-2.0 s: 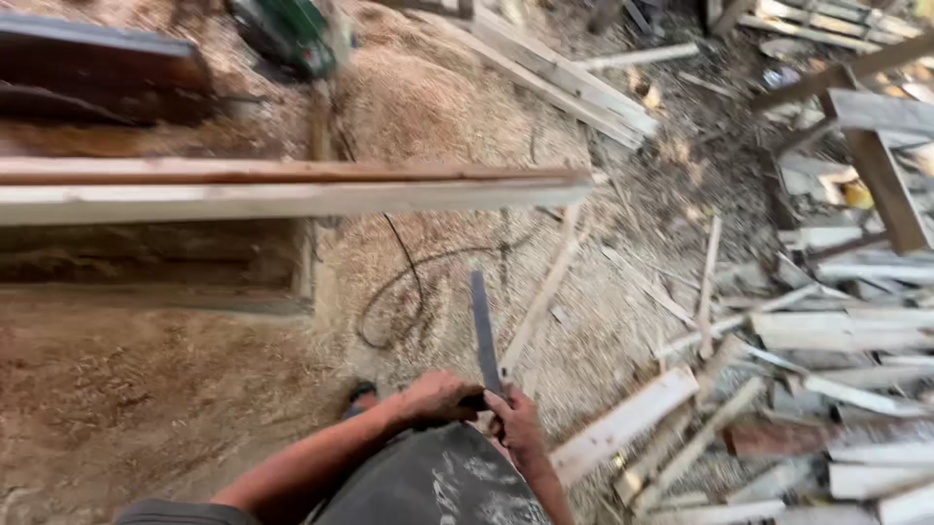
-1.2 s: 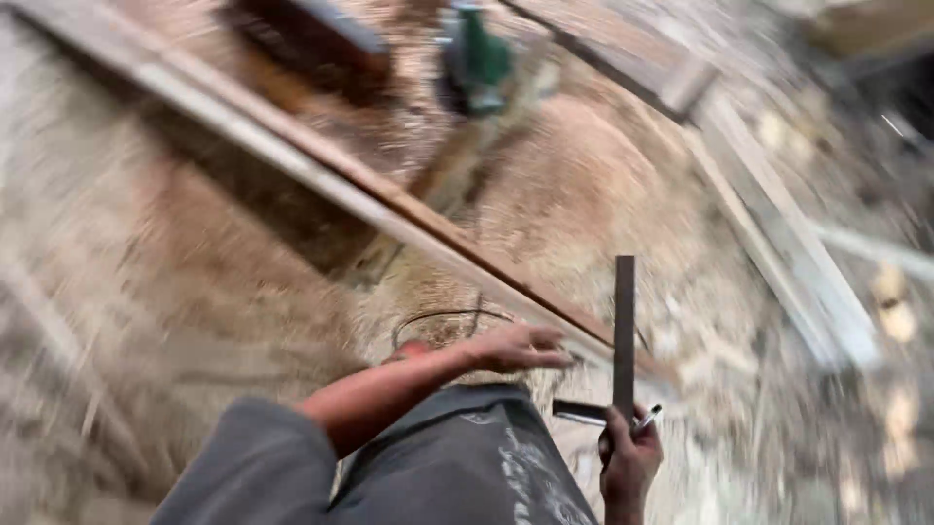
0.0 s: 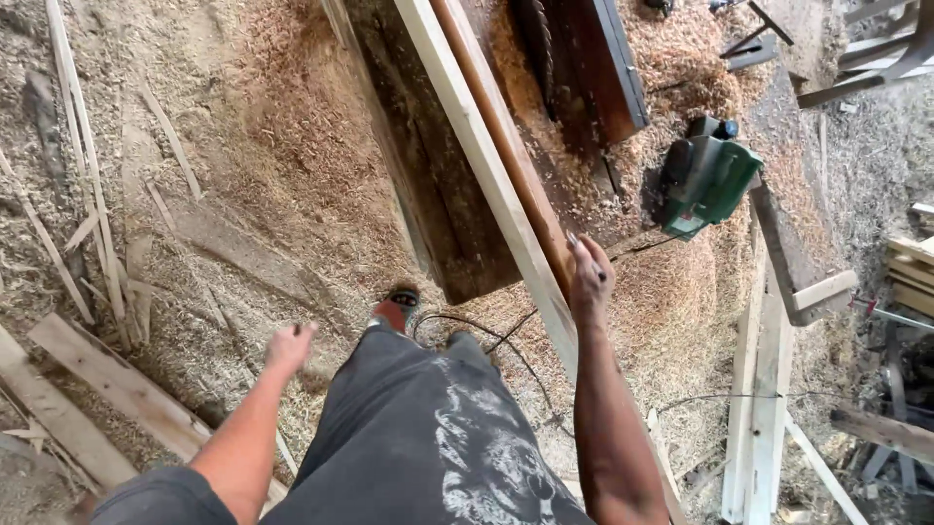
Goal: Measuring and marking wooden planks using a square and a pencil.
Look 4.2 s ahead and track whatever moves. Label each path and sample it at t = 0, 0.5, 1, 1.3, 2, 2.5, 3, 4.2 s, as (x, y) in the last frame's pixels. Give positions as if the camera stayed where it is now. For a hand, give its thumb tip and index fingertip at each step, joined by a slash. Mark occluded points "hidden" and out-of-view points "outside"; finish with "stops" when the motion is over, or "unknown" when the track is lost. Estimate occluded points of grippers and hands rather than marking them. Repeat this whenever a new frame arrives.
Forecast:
metal try square: (298, 330) (297, 299) (298, 269) (300, 267) (305, 262) (325, 269) (589, 331) outside
white pen with black cap: (595, 268) (589, 234) (604, 235) (592, 232) (557, 257) hidden hidden outside
left hand: (317, 323)/(312, 340) (309, 318)/(306, 333) (315, 290)/(312, 303) (315, 289)/(315, 299) (317, 285)/(313, 300) (331, 255)/(341, 272) (591, 343)/(574, 356) outside
right hand: (580, 246)/(578, 234) (567, 209)/(568, 201) (579, 212)/(570, 207) (579, 217)/(573, 219) (539, 234)/(536, 230) (590, 350)/(574, 350) (558, 426)/(588, 390) outside

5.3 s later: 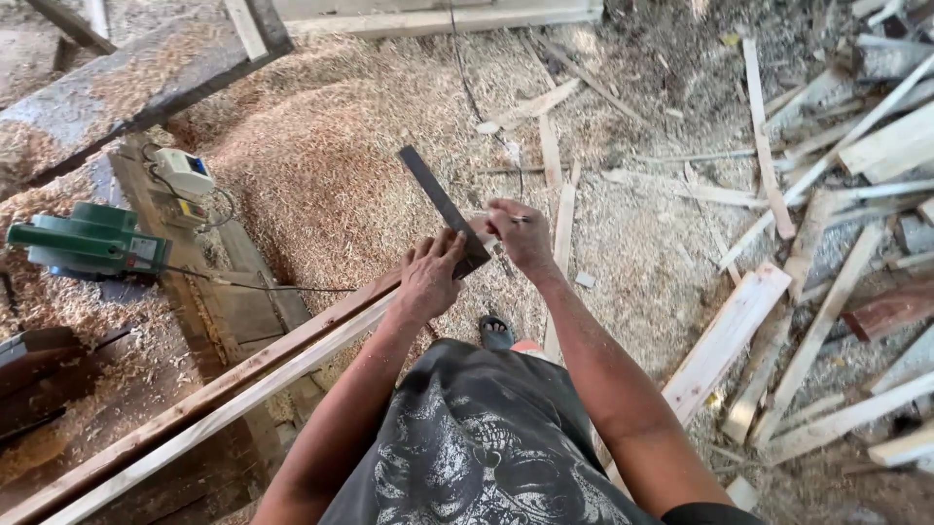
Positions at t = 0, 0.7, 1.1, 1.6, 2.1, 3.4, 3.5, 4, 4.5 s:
metal try square: (447, 211) (445, 206) (443, 205) (444, 207) (443, 207) (418, 243) (417, 248) (424, 251) (427, 249)
white pen with black cap: (511, 219) (503, 232) (504, 223) (506, 236) (510, 234) hidden hidden (548, 295) (552, 255)
left hand: (455, 287)/(462, 231) (451, 282)/(461, 231) (451, 282)/(460, 231) (455, 285)/(461, 232) (453, 286)/(459, 233) (418, 251)/(418, 223) (418, 253)/(422, 229) (426, 253)/(430, 234) (427, 252)/(432, 229)
right hand: (498, 208)/(492, 209) (491, 227)/(489, 228) (489, 221)/(489, 220) (491, 233)/(491, 227) (489, 230)/(487, 223) (467, 306)/(460, 313) (488, 300)/(481, 309) (547, 270)/(525, 285) (550, 240)/(532, 250)

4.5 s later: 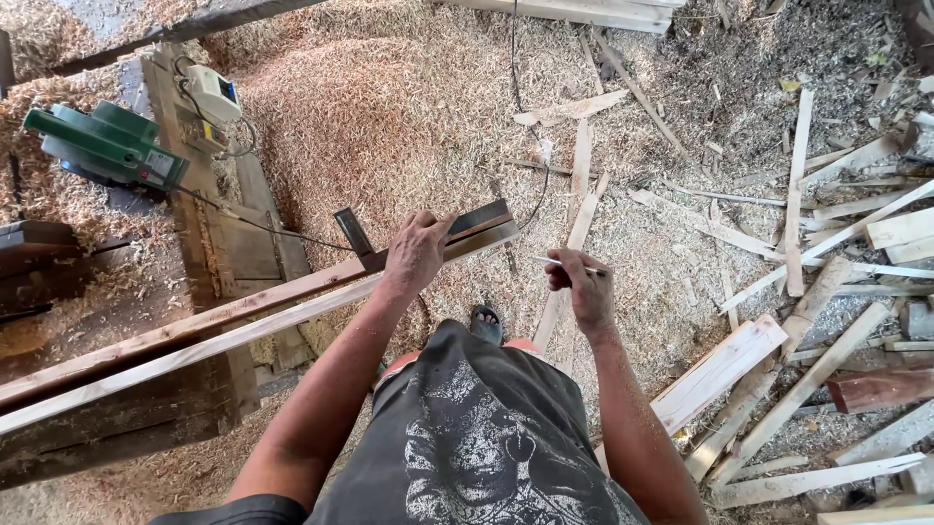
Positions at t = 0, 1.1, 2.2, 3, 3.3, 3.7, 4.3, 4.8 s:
metal try square: (445, 230) (443, 232) (491, 213) (484, 186) stops
white pen with black cap: (569, 265) (541, 227) (536, 253) (533, 239) (535, 238) (570, 233) (547, 227) (550, 222)
left hand: (444, 234)/(454, 212) (447, 234)/(457, 214) (479, 243)/(466, 228) (484, 272)/(494, 218) (486, 271)/(496, 219) (484, 282)/(499, 222) (484, 275)/(500, 219) (482, 272)/(501, 221)
right hand: (571, 250)/(550, 256) (527, 219)/(521, 214) (511, 252)/(507, 258) (510, 232)/(503, 247) (511, 230)/(506, 246) (581, 211)/(552, 228) (529, 214)/(523, 219) (530, 213)/(525, 214)

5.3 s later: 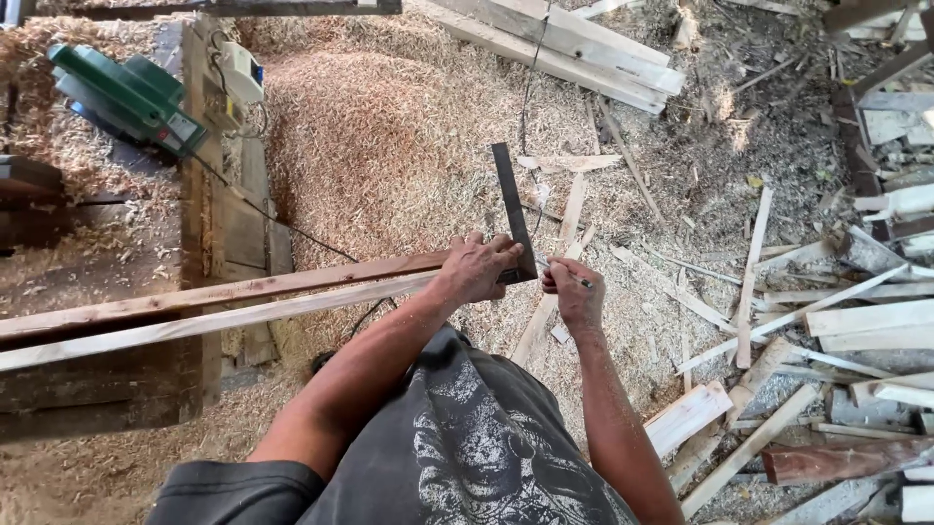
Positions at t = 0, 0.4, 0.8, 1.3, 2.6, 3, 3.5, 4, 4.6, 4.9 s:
metal try square: (515, 216) (513, 219) (508, 235) (494, 276) (500, 279) (504, 280) (502, 280) (508, 277) (488, 286) (512, 279)
white pen with black cap: (566, 274) (570, 280) (540, 316) (496, 371) (553, 340) (535, 323) (512, 289) (529, 287) (527, 333) (525, 324)
left hand: (495, 291)/(518, 246) (493, 293)/(517, 250) (486, 302)/(506, 261) (473, 282)/(475, 276) (492, 277)/(489, 268) (493, 279)/(491, 269) (491, 281)/(488, 272) (494, 281)/(491, 273) (477, 287)/(476, 278) (502, 280)/(498, 271)
right hand: (557, 263)/(549, 255) (557, 273)/(550, 286) (512, 285)/(502, 296) (493, 337)/(479, 349) (562, 343)/(551, 321) (539, 331)/(534, 328) (514, 294)/(507, 297) (532, 296)/(524, 290) (530, 339)/(525, 339) (530, 330)/(523, 330)

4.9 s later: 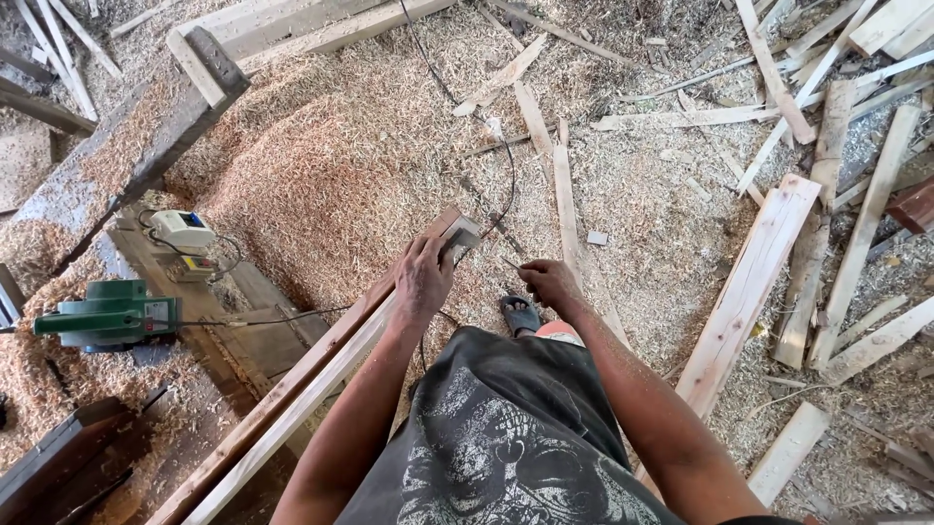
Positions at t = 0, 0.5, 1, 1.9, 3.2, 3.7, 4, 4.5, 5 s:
metal try square: (460, 244) (464, 241) (465, 237) (463, 236) (441, 291) (369, 236) (401, 210) (407, 199) (406, 196)
white pen with black cap: (515, 267) (517, 268) (514, 266) (492, 242) (582, 250) (543, 246) (565, 211) (534, 172) (553, 133)
left hand: (450, 251)/(443, 245) (455, 248)/(447, 244) (454, 247)/(447, 240) (459, 247)/(447, 242) (407, 314)/(404, 313) (361, 243)/(364, 229) (398, 236)/(393, 217) (410, 226)/(410, 209) (408, 223)/(414, 204)
right hand: (521, 270)/(519, 272) (523, 274)/(519, 276) (520, 271)/(518, 274) (494, 244)/(495, 252) (598, 237)/(579, 238) (553, 226)/(546, 230) (560, 207)/(560, 207) (524, 176)/(527, 177) (551, 124)/(554, 126)

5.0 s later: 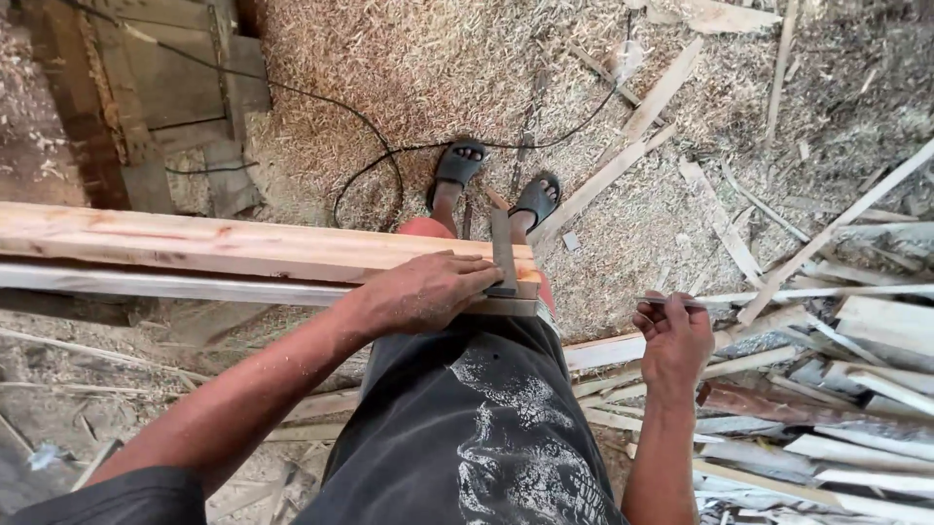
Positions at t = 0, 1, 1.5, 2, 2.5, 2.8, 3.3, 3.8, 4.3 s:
metal try square: (502, 255) (503, 257) (506, 258) (504, 257) (516, 262) (528, 260) stops
white pen with black cap: (668, 302) (545, 216) (555, 237) (530, 216) (627, 241) (638, 248) (560, 221) (570, 227) (546, 218)
left hand: (477, 298)/(500, 270) (492, 301)/(501, 254) (492, 305)/(501, 259) (491, 305)/(500, 261) (506, 303)/(523, 277) (516, 297)/(532, 279) (514, 298)/(523, 270) stops
right hand: (678, 297)/(676, 294) (526, 229)/(531, 225) (536, 259)/(539, 256) (515, 233)/(524, 231) (601, 253)/(605, 244) (611, 258)/(616, 250) (555, 226)/(560, 223) (549, 249)/(553, 247) (536, 229)/(543, 228)

